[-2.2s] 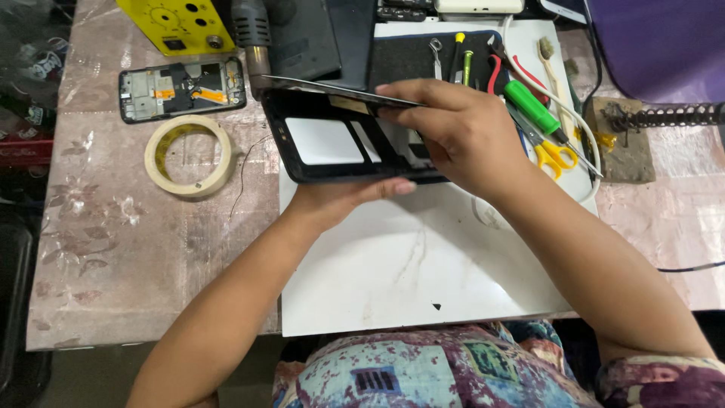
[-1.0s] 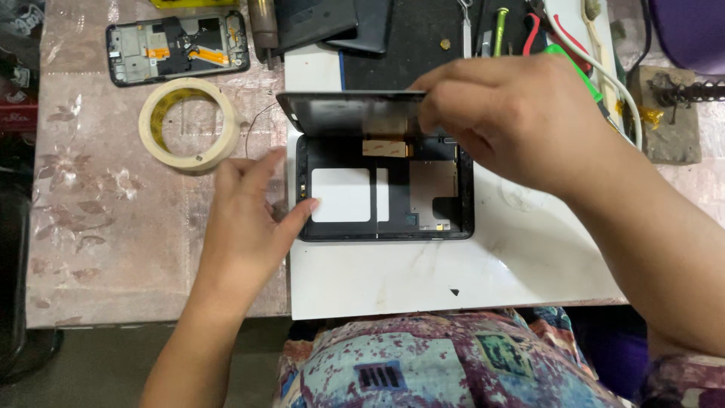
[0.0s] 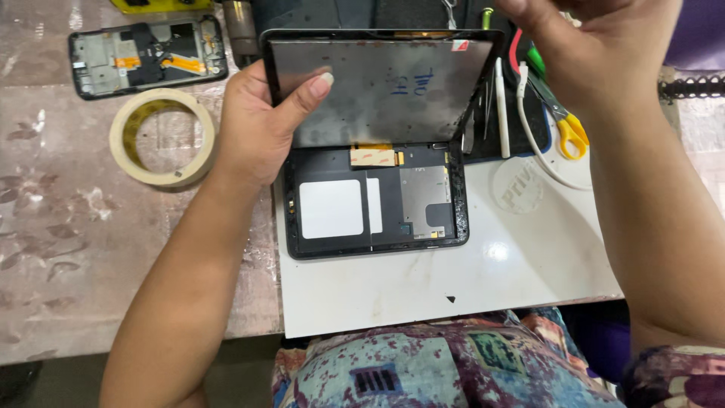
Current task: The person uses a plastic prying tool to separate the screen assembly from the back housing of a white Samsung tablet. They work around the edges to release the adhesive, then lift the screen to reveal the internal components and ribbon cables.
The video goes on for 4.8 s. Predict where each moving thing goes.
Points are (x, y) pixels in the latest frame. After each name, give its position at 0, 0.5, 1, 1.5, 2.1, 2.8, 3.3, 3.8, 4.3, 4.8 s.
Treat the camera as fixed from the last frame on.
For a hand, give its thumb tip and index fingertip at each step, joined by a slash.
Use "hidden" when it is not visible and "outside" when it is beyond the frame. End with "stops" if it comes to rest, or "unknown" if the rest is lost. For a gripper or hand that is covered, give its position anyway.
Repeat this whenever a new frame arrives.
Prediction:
white tablet screen assembly with metal backing: (379, 88) (366, 87) (364, 88) (358, 89) (364, 81) (366, 82) (385, 96) (402, 161) (398, 164) (397, 123)
tiny metal tablet component: (438, 145) (438, 145) (438, 145) (438, 145) (435, 134) hidden hidden (455, 63) (429, 87) (429, 87)
left hand: (324, 84)/(323, 72) (314, 89)/(309, 71) (309, 88)/(304, 75) (306, 91)/(301, 78) (311, 86)/(306, 72) (311, 82)/(309, 69) (331, 118)/(331, 98) (350, 193)/(352, 165) (347, 196)/(352, 167) (340, 139)/(340, 120)
right hand: (521, 14)/(515, 11) (536, 85)/(543, 73) (490, 141)/(495, 134) (482, 151)/(457, 134) (454, 146)/(448, 131) (470, 123)/(469, 109) (515, 41)/(515, 19) (466, 72)/(461, 45) (515, 22)/(509, 8) (537, 63)/(546, 58)

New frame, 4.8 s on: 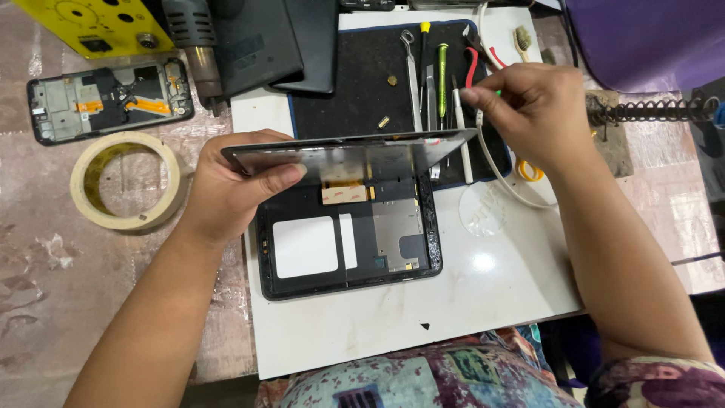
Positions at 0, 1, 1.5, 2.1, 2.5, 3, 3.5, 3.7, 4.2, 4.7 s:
white tablet screen assembly with metal backing: (351, 159) (337, 135) (338, 130) (335, 136) (344, 142) (337, 135) (337, 165) (337, 178) (346, 216) (355, 185)
left hand: (298, 177)/(297, 159) (279, 140)/(281, 130) (283, 137)/(285, 127) (283, 133)/(289, 129) (291, 141)/(297, 134) (280, 145)/(283, 132) (272, 176)/(271, 152) (271, 203)/(276, 180) (287, 221)/(303, 209) (295, 203)/(306, 183)
right hand: (475, 97)/(483, 92) (441, 145)/(443, 125) (444, 143)/(451, 132) (459, 117)/(447, 104) (549, 87)/(547, 54) (557, 58)/(559, 46) (667, 89)/(672, 77) (641, 152)/(645, 138) (637, 227)/(642, 213) (437, 97)/(440, 78)

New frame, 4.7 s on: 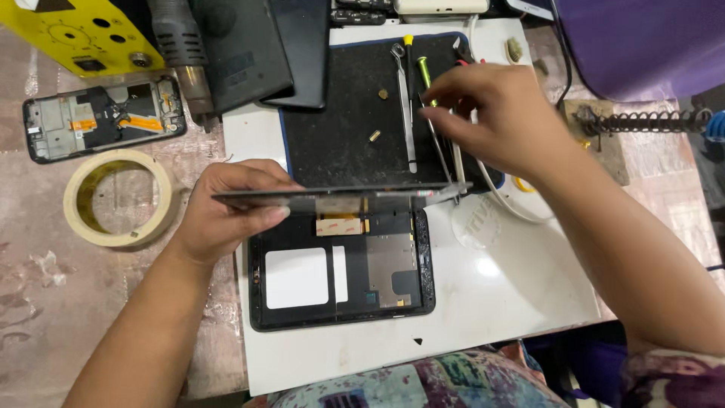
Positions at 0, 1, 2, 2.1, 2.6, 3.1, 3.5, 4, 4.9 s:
white tablet screen assembly with metal backing: (340, 199) (325, 165) (344, 176) (344, 171) (338, 165) stops
curved metal tweezers: (406, 113) (580, 50) (516, 222) (507, 220) (498, 214) (488, 217) (480, 206) (476, 203) (474, 203)
left hand: (280, 218)/(290, 199) (267, 175)/(268, 162) (291, 182)/(290, 175) (294, 181)/(291, 173) (291, 172)/(290, 162) (290, 172)/(287, 161) (292, 173)/(289, 165) stops
right hand: (421, 111)/(423, 91) (573, 97)/(572, 78) (515, 227)/(510, 213) (515, 222)/(503, 213) (510, 215)/(492, 208) (494, 219)/(488, 214) (479, 211)/(478, 205) (474, 206)/(473, 201) (471, 207)/(468, 199)

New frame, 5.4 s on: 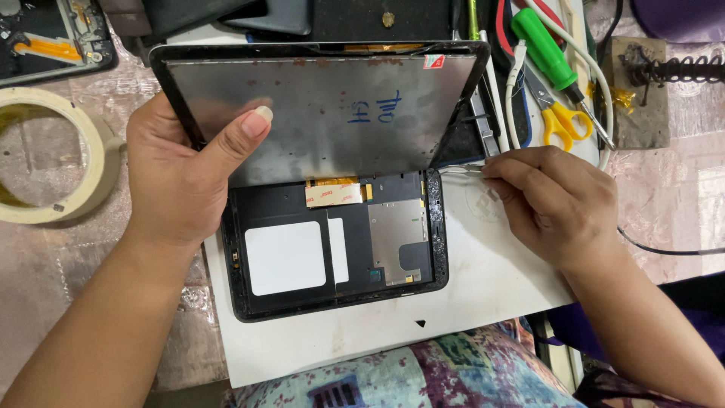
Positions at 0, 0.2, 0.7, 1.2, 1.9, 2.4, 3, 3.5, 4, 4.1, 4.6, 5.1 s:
white tablet screen assembly with metal backing: (322, 112) (320, 113) (321, 115) (321, 116) (308, 118) (309, 122) (306, 117) (312, 119) (312, 118) (313, 118) (322, 109) (316, 108)
curved metal tweezers: (495, 170) (496, 175) (496, 176) (494, 172) (491, 184) (486, 188) (481, 190) (479, 192) (479, 191) (477, 188) (422, 165) (402, 188)
left hand: (260, 120)/(254, 114) (261, 122)/(254, 116) (262, 124)/(255, 121) (259, 125)/(253, 122) (249, 128)/(240, 114) (247, 131)/(235, 115) (245, 130)/(238, 122) (247, 129)/(243, 118) (247, 130)/(243, 119) (247, 131)/(244, 118) (257, 121)/(253, 106) (250, 118)/(253, 108)
right hand: (492, 176)/(494, 168) (500, 176)/(499, 170) (496, 181)/(497, 174) (491, 175)/(497, 170) (485, 188)/(498, 184) (479, 190)/(491, 186) (473, 195)/(484, 188) (468, 200)/(481, 194) (475, 195)/(483, 189) (478, 189)/(479, 185) (444, 167)/(437, 166) (403, 196)/(399, 191)

